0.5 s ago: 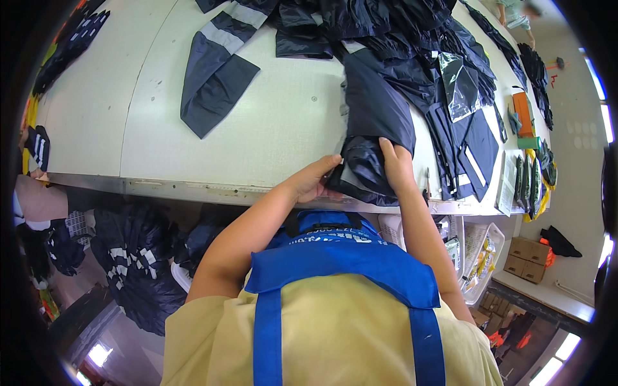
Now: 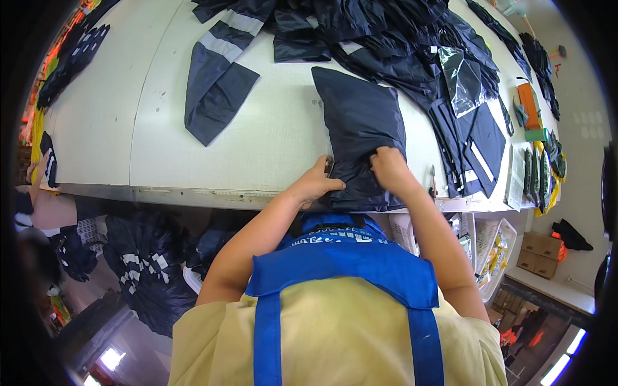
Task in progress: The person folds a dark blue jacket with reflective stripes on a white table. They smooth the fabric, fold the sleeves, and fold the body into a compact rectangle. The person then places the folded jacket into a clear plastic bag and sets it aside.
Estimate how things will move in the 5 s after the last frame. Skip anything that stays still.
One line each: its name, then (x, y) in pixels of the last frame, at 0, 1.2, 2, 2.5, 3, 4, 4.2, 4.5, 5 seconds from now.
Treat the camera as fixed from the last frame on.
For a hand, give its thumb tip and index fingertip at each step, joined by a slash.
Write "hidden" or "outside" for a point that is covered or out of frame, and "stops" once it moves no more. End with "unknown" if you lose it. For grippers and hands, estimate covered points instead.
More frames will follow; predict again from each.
dark navy zippered pouch: (361, 125) (348, 123) (361, 129) (361, 162) (365, 160) (379, 165) (377, 164) (373, 166) (357, 161)
folded dark blue jacket: (359, 183) (339, 186) (336, 163) (312, 144) (346, 140) (358, 153) (355, 153) (354, 170) (325, 174)
left hand: (346, 185)/(335, 161) (332, 174)/(325, 154) (302, 123)/(311, 126) (326, 155)/(308, 152) (356, 169)/(337, 143) (332, 162)/(331, 159) (329, 142)/(323, 134) (339, 123)/(336, 121) (299, 176)/(293, 173)
right hand: (373, 161)/(374, 160) (359, 165)/(359, 157) (393, 160)/(389, 163) (328, 125)/(331, 103) (353, 138)/(342, 118) (382, 128)/(368, 114) (366, 125)/(363, 108) (350, 125)/(364, 97) (339, 147)/(344, 120)

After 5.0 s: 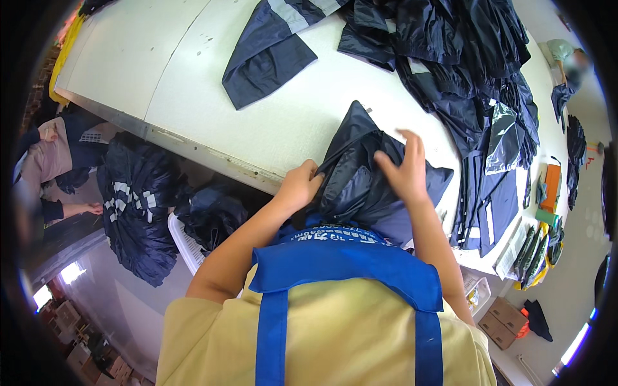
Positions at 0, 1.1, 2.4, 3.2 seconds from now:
dark navy zippered pouch: (384, 183) (390, 164) (378, 169) hidden
clear plastic bag with printed insert: (513, 250) (513, 250) (513, 250) (449, 248)
left hand: (322, 174)/(317, 169) (354, 158)/(348, 155) (341, 185)/(329, 164) (442, 240)/(445, 192)
right hand: (374, 164)/(389, 139) (358, 185)/(359, 179) (384, 145)/(400, 131) (486, 308)/(488, 299)

